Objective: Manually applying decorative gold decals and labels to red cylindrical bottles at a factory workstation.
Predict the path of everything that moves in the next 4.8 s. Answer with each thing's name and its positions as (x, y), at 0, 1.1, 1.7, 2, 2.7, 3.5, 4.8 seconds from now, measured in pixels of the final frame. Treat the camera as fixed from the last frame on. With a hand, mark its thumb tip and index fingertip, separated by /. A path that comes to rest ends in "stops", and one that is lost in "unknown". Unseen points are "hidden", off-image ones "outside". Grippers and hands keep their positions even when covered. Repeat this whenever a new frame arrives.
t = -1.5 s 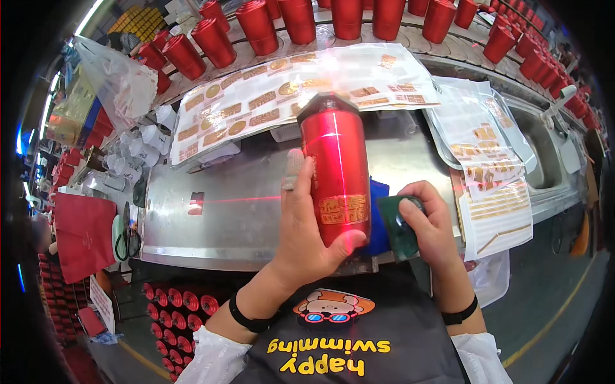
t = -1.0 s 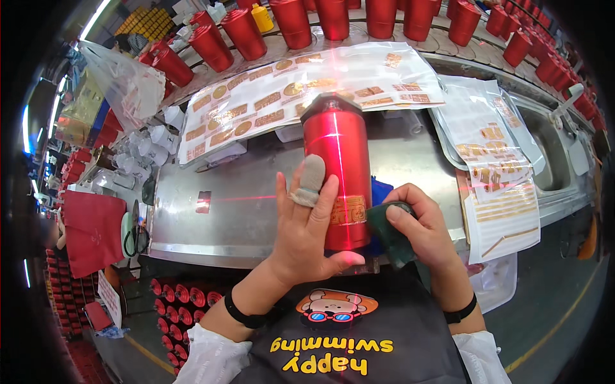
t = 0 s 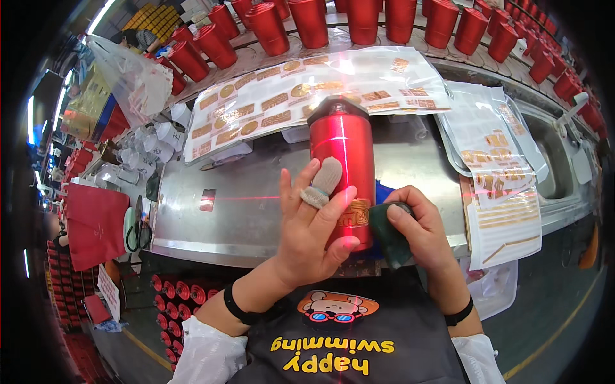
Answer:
green scraper: (390, 232) (405, 220) (385, 206) (373, 198) (382, 208) (358, 202) (383, 227)
left hand: (361, 242)/(351, 187) (360, 254)/(363, 254) (352, 240)/(321, 191) (354, 241)/(319, 190) (355, 248)/(337, 209) (355, 242)/(302, 182) (335, 219)/(310, 173)
right hand: (389, 209)/(384, 207) (401, 206)/(405, 198) (388, 218)/(384, 201) (385, 210)/(386, 190) (379, 192)/(383, 191) (361, 183)/(369, 169) (381, 215)/(387, 209)

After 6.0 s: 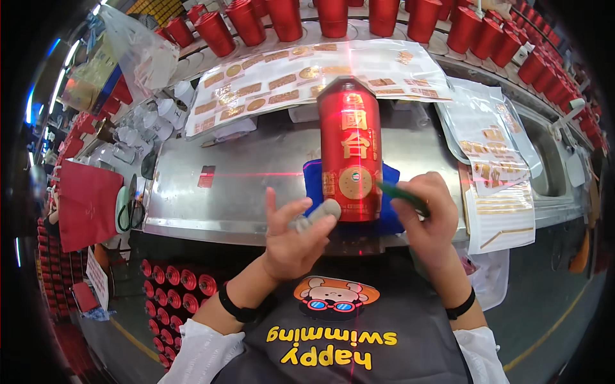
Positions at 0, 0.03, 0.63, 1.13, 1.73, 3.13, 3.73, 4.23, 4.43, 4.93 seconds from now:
green scraper: (402, 197) (388, 205) (353, 240) (369, 241) (350, 246) (359, 216) (406, 179) (395, 183) stops
left hand: (324, 237)/(328, 218) (321, 236)/(323, 214) (343, 222)/(331, 167) (347, 221)/(327, 162) (358, 219)/(321, 158) (365, 219)/(327, 159) (356, 222)/(321, 160) (362, 225)/(322, 159) (361, 223)/(321, 160) (357, 222)/(317, 159)
right hand: (394, 196)/(401, 189) (393, 203)/(404, 189) (376, 249)/(366, 240) (374, 248)/(380, 235) (366, 255)/(352, 247) (366, 211)/(357, 196) (406, 161)/(406, 157) (396, 170)/(400, 150) (391, 175)/(394, 159) (392, 175)/(389, 165)

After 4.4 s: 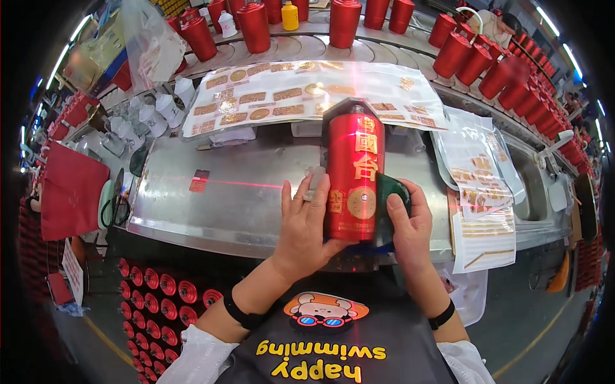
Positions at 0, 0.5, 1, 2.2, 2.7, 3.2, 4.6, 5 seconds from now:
green scraper: (388, 206) (386, 204) (376, 217) (389, 198) (384, 181) (380, 107) (379, 201) (363, 213)
left hand: (356, 240)/(324, 177) (351, 239)/(320, 176) (346, 237)/(315, 179) (353, 215)/(312, 164) (348, 239)/(315, 174) (347, 241)/(318, 177) (367, 236)/(323, 166) (367, 240)/(332, 168)
right hand: (388, 196)/(390, 181) (388, 196)/(384, 187) (377, 231)/(383, 217) (372, 208)/(389, 166) (385, 187)/(390, 171) (377, 108)/(380, 97) (381, 186)/(381, 163) (365, 207)/(362, 181)

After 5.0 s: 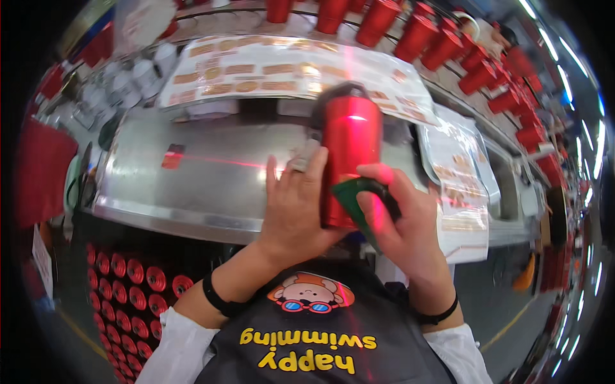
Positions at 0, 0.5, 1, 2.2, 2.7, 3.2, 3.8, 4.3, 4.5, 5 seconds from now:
red bottle with gold decals: (351, 158) (333, 151) (334, 153) (327, 148) (327, 148) (351, 165) (354, 164) (351, 159) stops
green scraper: (361, 204) (439, 237) (468, 250) hidden hidden hidden hidden hidden hidden (400, 232)
thin gold decal strip: (467, 246) (467, 246) (464, 255) (466, 259) (476, 262) (429, 249) (402, 258) (359, 242) (352, 238) (352, 235)
left hand: (355, 228)/(326, 152) (330, 217)/(303, 155) (330, 217)/(294, 152) (319, 210)/(294, 151) (321, 210)/(293, 151) (353, 238)/(332, 168) (360, 239)/(351, 226) (330, 228)/(321, 220) (329, 224)/(318, 217) (330, 221)/(320, 214)
right hand: (363, 198)/(363, 170) (467, 258)/(464, 245) (453, 253)/(457, 245) (443, 261)/(452, 247) (455, 263)/(458, 261) (417, 222)/(424, 221) (393, 235)/(397, 213) (367, 228)/(373, 229) (369, 224)/(374, 226) (374, 223)/(380, 227)

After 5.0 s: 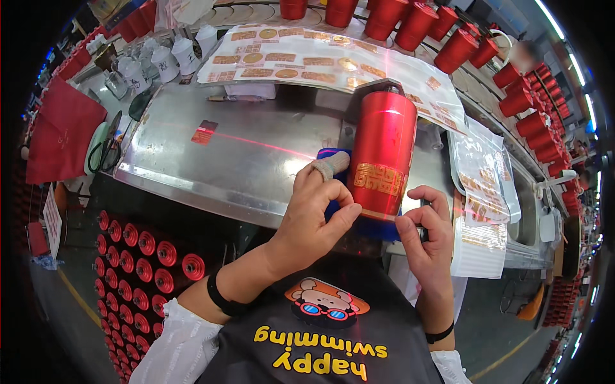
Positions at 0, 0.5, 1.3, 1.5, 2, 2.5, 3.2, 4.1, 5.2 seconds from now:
green scraper: (423, 232) (425, 231) (427, 230) (427, 229) (433, 227) (435, 227) (431, 224) (428, 224) (425, 226)
left hand: (356, 212)/(346, 204) (353, 211)/(343, 204) (347, 200)/(336, 182) (346, 200)/(336, 180) (346, 225)/(356, 226) (355, 232)/(366, 228) (362, 231)/(373, 229) (355, 233)/(366, 233) (357, 234)/(371, 236)
right hand: (399, 220)/(404, 226) (402, 220)/(407, 225) (404, 218)/(410, 223) (404, 217)/(410, 221) (409, 225)/(413, 227) (412, 226)/(416, 229) (409, 222)/(413, 224) (407, 221)/(410, 226) (404, 224)/(408, 226)

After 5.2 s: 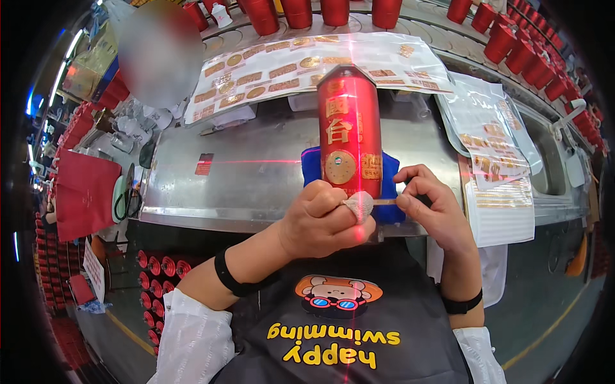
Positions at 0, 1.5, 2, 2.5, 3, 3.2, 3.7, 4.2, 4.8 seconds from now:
green scraper: (423, 200) (412, 198) (415, 198) (420, 202) (416, 201) (416, 200) (409, 198) stops
thin gold decal strip: (383, 202) (376, 201) (377, 202) (379, 203) (374, 203) (380, 202) (370, 203) (371, 203) hidden
right hand: (398, 203)/(405, 204) (385, 199)/(393, 202) (391, 198)/(395, 206) (397, 205)/(404, 209) (392, 203)/(401, 206) (392, 202)/(400, 205) (384, 201)/(393, 204) stops

